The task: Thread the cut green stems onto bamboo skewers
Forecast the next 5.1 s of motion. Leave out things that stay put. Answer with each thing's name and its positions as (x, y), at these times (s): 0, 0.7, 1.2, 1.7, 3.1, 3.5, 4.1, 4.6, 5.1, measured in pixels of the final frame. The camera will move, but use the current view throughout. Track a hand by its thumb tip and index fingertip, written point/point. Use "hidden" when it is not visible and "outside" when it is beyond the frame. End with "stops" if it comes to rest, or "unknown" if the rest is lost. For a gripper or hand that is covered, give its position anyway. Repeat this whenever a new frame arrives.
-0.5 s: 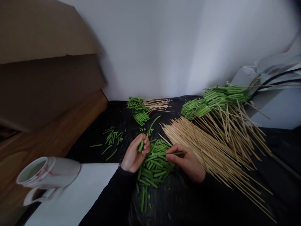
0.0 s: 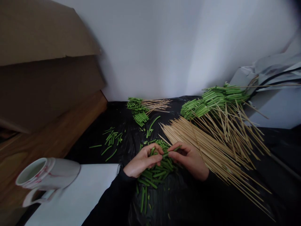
left hand: (164, 156)/(163, 155) (161, 149)/(158, 153) (147, 137)/(148, 142) (167, 158)/(163, 167) (157, 147)/(160, 145) (155, 144)/(154, 145) (150, 139)/(152, 135) (151, 128)/(149, 129) (150, 125)/(147, 128)
right hand: (167, 154)/(169, 152) (171, 148)/(171, 150) (167, 154)/(165, 156) (167, 160)/(164, 162) (167, 153)/(164, 155) (167, 152)/(166, 160) (167, 152)/(166, 159) (167, 152)/(167, 159) (165, 158)/(166, 164)

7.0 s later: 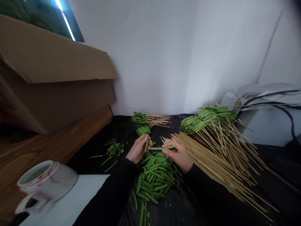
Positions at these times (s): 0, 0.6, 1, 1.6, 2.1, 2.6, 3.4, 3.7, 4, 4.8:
long curved green stem: (162, 148) (164, 150) (161, 151) (158, 156) (155, 151) (159, 149) (147, 148) stops
left hand: (150, 135)/(150, 140) (163, 153)/(161, 155) (162, 152)/(159, 155) (163, 148)/(162, 153) (157, 139)/(160, 149) (163, 146)/(161, 148) (151, 147)/(152, 146) (152, 148)/(152, 148) stops
right hand: (162, 150)/(162, 147) (162, 151)/(162, 150) (163, 152)/(163, 153) (165, 149)/(164, 154) (165, 151)/(158, 142) (174, 146)/(171, 144) (204, 166)/(198, 160) (210, 155)/(203, 149) (210, 153)/(206, 153) (190, 160)/(188, 159)

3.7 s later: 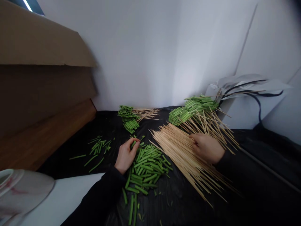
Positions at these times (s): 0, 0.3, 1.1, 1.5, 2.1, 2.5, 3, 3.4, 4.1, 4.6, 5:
pale bamboo skewer: hidden hidden hidden (187, 142) (190, 122) (167, 137) (170, 142) (167, 144) (166, 147) (165, 147) (165, 152)
left hand: (140, 143)/(141, 143) (140, 144)/(141, 143) (140, 144)/(141, 144) (141, 144)/(141, 145) (142, 146)/(143, 145) (141, 143)/(141, 140) (142, 144)/(143, 146) (134, 142)/(135, 142) (140, 150)/(142, 150) (140, 145)/(140, 142) (142, 147)/(141, 144)
right hand: (196, 143)/(190, 139) (196, 141)/(192, 142) (178, 150)/(176, 149) (188, 141)/(191, 146) (189, 126)/(184, 125) (169, 138)/(165, 135) (164, 144)/(160, 138) (165, 145)/(159, 140) (162, 148)/(157, 142) (162, 149)/(157, 144) (163, 151)/(157, 144)

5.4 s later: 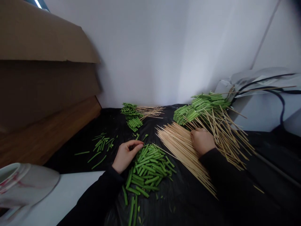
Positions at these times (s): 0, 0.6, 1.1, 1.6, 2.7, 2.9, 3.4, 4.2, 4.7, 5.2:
bamboo skewer: hidden hidden (180, 141) (151, 117) (175, 144) (175, 145) (169, 152) (169, 153) (169, 154) (169, 156)
short green stem piece: hidden hidden hidden hidden hidden hidden (142, 143) (143, 145) (144, 147) (146, 148)
left hand: (143, 145)/(144, 144) (142, 144)/(143, 143) (146, 150)/(149, 148) (131, 137)/(132, 135) (149, 162)/(148, 160) (148, 155)/(147, 155) (142, 145)/(143, 144) (143, 146)/(145, 146) (145, 147)/(146, 146) (148, 148)/(148, 147)
right hand: (194, 135)/(194, 137) (193, 134)/(192, 134) (165, 147)/(164, 146) (193, 123)/(200, 113) (174, 143)/(166, 132) (170, 147)/(166, 143) (165, 155)/(159, 148) (164, 156)/(158, 149) (165, 156)/(158, 151) (164, 157)/(159, 153)

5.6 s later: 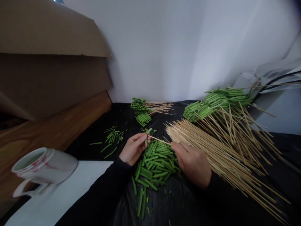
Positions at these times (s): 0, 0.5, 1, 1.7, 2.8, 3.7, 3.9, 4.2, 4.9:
bamboo skewer: (175, 146) (175, 148) (168, 149) (166, 148) (176, 139) (175, 144) (175, 144) (175, 144) (175, 147)
short green stem piece: (147, 137) (147, 137) (160, 144) (162, 146) (173, 138) (171, 142) (171, 142) (171, 143) (171, 145)
left hand: (149, 137)/(150, 136) (150, 138)/(151, 137) (159, 144)/(159, 147) (162, 148)/(162, 147) (159, 151)/(159, 150) (145, 134)/(147, 131) (145, 134)/(147, 131) (146, 135)/(147, 131) (148, 137)/(149, 134)
right hand: (176, 149)/(171, 146) (177, 151)/(170, 149) (172, 153)/(167, 152) (171, 151)/(167, 153) (181, 144)/(175, 140) (180, 148)/(173, 144) (181, 148)/(173, 144) (180, 148)/(173, 144) (179, 149)/(172, 147)

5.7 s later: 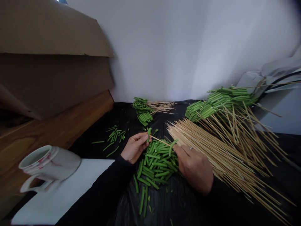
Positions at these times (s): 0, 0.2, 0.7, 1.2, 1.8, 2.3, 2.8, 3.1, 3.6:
bamboo skewer: (177, 148) (177, 148) (177, 149) (168, 147) (183, 135) (181, 137) (177, 143) stops
short green stem piece: (171, 146) (171, 146) (170, 147) (166, 146) (180, 135) (178, 136) (173, 143) stops
short green stem piece: (149, 134) (149, 134) (151, 135) (161, 142) (177, 133) (175, 135) (171, 141) stops
left hand: (150, 136)/(150, 135) (151, 136)/(151, 136) (154, 137)/(154, 138) (162, 144)/(160, 148) (164, 150)/(164, 147) (169, 158)/(170, 157) (150, 133)/(151, 132) stops
right hand: (180, 152)/(174, 150) (180, 152)/(173, 150) (178, 151)/(172, 149) (173, 151)/(168, 148) (187, 141)/(181, 138) (186, 142)/(180, 138) (181, 148)/(175, 144) stops

